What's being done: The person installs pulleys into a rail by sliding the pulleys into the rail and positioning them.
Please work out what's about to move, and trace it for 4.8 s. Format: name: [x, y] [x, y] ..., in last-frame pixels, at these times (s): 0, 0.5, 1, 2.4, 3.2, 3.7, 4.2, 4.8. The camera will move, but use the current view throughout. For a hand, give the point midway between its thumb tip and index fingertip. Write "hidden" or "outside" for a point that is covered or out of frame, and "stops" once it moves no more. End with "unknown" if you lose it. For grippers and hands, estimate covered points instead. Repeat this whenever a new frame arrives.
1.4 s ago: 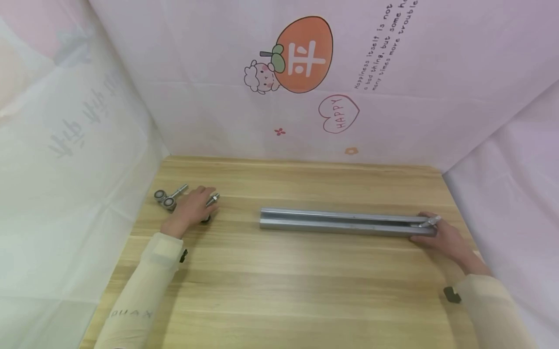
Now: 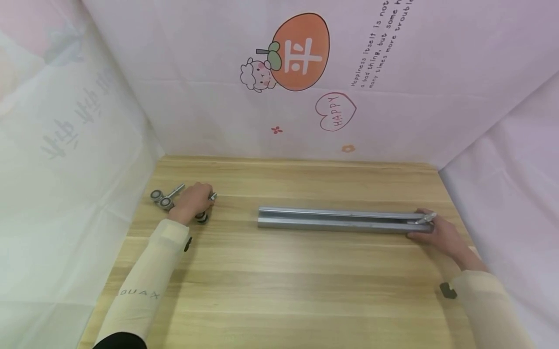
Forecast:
metal four-wheel pulley with bolt: [204, 210] [202, 211] [198, 214] [191, 223] [192, 223] [198, 225] [205, 221] [223, 215]
left hand: [217, 202] [216, 200] [206, 198] [192, 219] [192, 220] [196, 223] [204, 219] [223, 215]

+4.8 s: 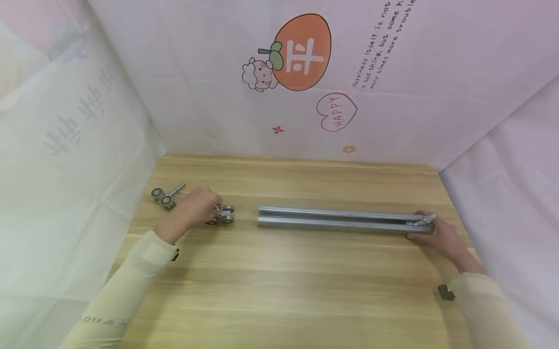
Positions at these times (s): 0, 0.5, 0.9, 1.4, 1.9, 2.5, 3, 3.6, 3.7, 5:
metal four-wheel pulley with bolt: [224, 213] [237, 215] [247, 215] [252, 215] [258, 213] [262, 212] [266, 213] [270, 213] [272, 213] [302, 216]
left hand: [223, 214] [237, 215] [245, 214] [251, 211] [259, 213] [260, 212] [263, 211] [266, 209] [268, 209] [303, 208]

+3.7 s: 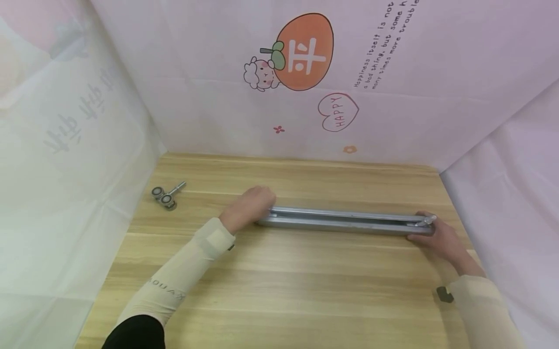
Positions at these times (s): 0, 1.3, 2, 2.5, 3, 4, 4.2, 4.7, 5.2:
metal four-wheel pulley with bolt: [273, 213] [303, 217] [317, 218] [331, 219] [344, 220] stops
left hand: [268, 209] [303, 208] [321, 211] [335, 212] [348, 212] [355, 220] [353, 213] [307, 176] [226, 161]

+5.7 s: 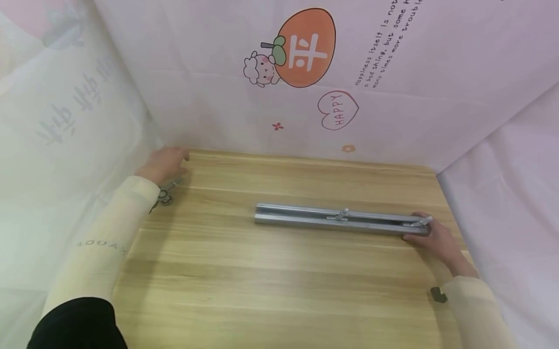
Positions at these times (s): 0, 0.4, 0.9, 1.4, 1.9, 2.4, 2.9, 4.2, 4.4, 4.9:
left hand: [193, 165] [187, 174] [188, 181] [185, 179] [182, 178] [181, 174] [172, 181] [163, 195] stops

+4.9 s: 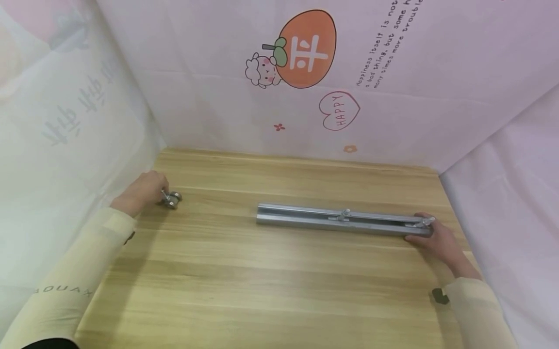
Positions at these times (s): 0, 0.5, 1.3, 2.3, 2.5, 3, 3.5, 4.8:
metal four-wheel pulley with bolt: [170, 199] [186, 198] [214, 203] [228, 206] [232, 207] [235, 210] [240, 209] [243, 210]
left hand: [169, 197] [184, 196] [213, 201] [227, 204] [230, 205] [233, 208] [239, 207] [241, 207]

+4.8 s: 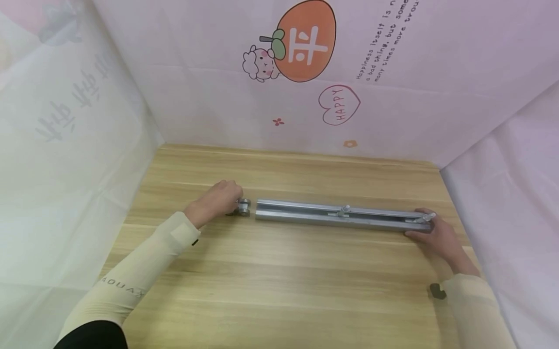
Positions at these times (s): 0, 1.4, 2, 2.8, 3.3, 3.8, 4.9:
metal four-wheel pulley with bolt: [242, 207] [248, 209] [250, 208] [254, 208] [257, 207] [260, 207] [269, 207]
left hand: [240, 203] [248, 207] [251, 207] [253, 206] [256, 206] [260, 206] [269, 208]

